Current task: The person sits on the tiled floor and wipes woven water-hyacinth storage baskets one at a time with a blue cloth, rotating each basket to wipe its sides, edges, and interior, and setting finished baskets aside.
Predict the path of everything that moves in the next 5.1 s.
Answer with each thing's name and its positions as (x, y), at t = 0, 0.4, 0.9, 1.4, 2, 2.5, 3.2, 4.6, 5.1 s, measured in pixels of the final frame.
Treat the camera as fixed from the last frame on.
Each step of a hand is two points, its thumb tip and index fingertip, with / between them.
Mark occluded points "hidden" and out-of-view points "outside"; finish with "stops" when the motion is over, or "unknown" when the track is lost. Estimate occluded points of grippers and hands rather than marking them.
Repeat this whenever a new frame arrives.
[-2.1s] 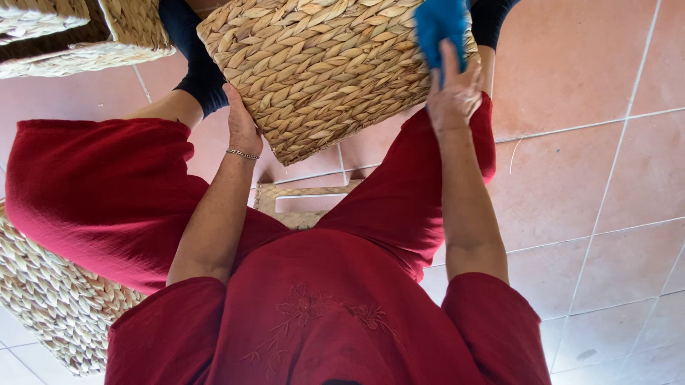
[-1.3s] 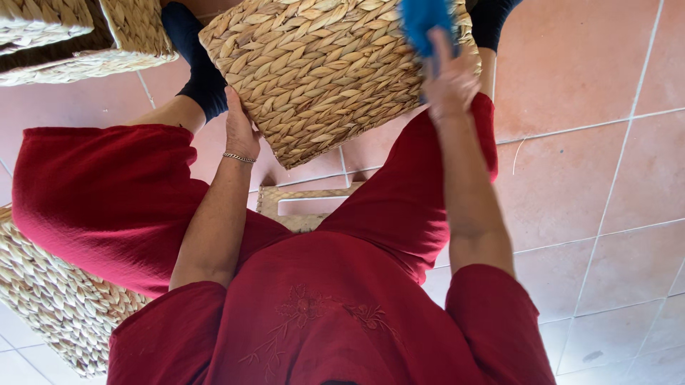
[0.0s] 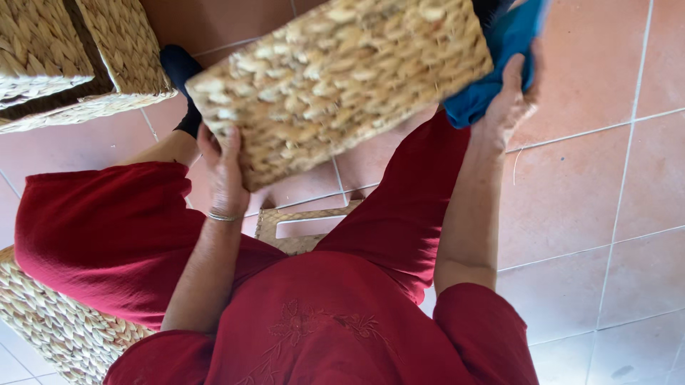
woven water-hyacinth basket: (337, 83) (339, 98) (349, 86) (349, 87) (347, 88) (348, 88) (347, 86) (351, 84) (352, 78)
blue cloth: (495, 64) (442, 39) (322, 73) (295, 105) (478, 19) (287, 119) (263, 157) (434, 20) (350, 35)
left hand: (230, 131)/(209, 115) (232, 143)/(221, 129) (238, 143)/(229, 126) (241, 144)/(234, 124) (237, 141)/(242, 122) (234, 143)/(242, 124) (245, 143)/(237, 123) (240, 136)/(244, 116) (246, 136)/(247, 120)
right hand: (517, 56)/(532, 36) (404, 71)/(413, 41) (345, 109)/(329, 92) (299, 140)/(290, 121) (449, 47)/(461, 24) (308, 149)/(296, 140) (272, 187)/(254, 176) (398, 69)/(413, 39) (363, 71)/(357, 51)

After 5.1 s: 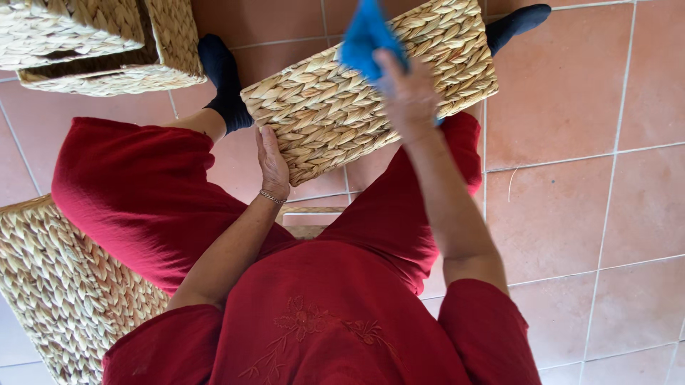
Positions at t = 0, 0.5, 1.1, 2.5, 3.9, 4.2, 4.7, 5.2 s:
woven water-hyacinth basket: (367, 88) (358, 94) (377, 75) (449, 98) (439, 111) (430, 110) (442, 102) (433, 103)
blue cloth: (372, 45) (486, 97) (466, 89) (461, 129) (412, 158) (496, 80) (400, 162) (533, 75)
left hand: (263, 129)/(264, 117) (250, 135)/(261, 124) (256, 105)/(249, 97) (402, 112)/(399, 104) (411, 96)/(403, 106) (409, 98)/(402, 104) (396, 90)/(396, 84) (379, 86)/(385, 91)
right hand: (380, 79)/(378, 59) (476, 54)/(473, 44) (428, 142)/(435, 113) (422, 165)/(444, 143) (375, 184)/(395, 165) (472, 107)/(497, 86) (375, 190)/(395, 168) (503, 96)/(537, 77)

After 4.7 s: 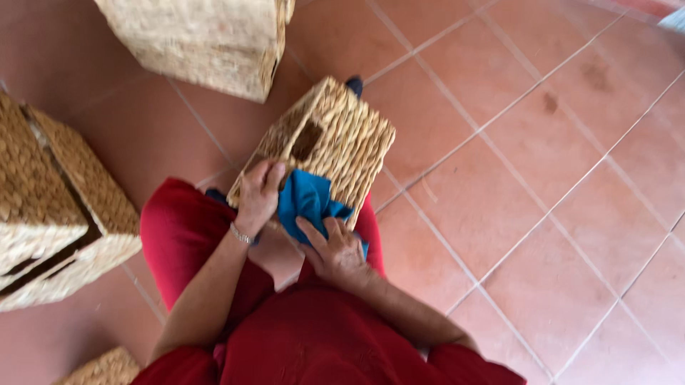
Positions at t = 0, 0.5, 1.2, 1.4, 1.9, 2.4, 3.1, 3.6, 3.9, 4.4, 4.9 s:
blue cloth: (308, 205) (361, 111) (350, 102) (344, 123) (348, 139) (307, 201) (295, 170) (359, 99) (318, 196) (362, 118) (347, 144)
left hand: (281, 163)/(283, 161) (268, 167)/(278, 169) (270, 172)/(281, 172) (266, 167)/(276, 169) (269, 168)/(280, 176) (265, 162)/(274, 181) (255, 156)/(288, 177) (283, 170)/(294, 179) (263, 164)/(271, 181) (258, 161)/(266, 178) (247, 156)/(255, 173)
right hand: (306, 237)/(305, 210) (354, 132)/(364, 111) (353, 112)/(358, 92) (337, 150)/(350, 126) (356, 159)/(358, 138) (314, 236)/(313, 208) (300, 209)/(296, 183) (360, 98)/(367, 79) (326, 227)/(326, 200) (364, 134)/(369, 113) (357, 161)/(360, 138)

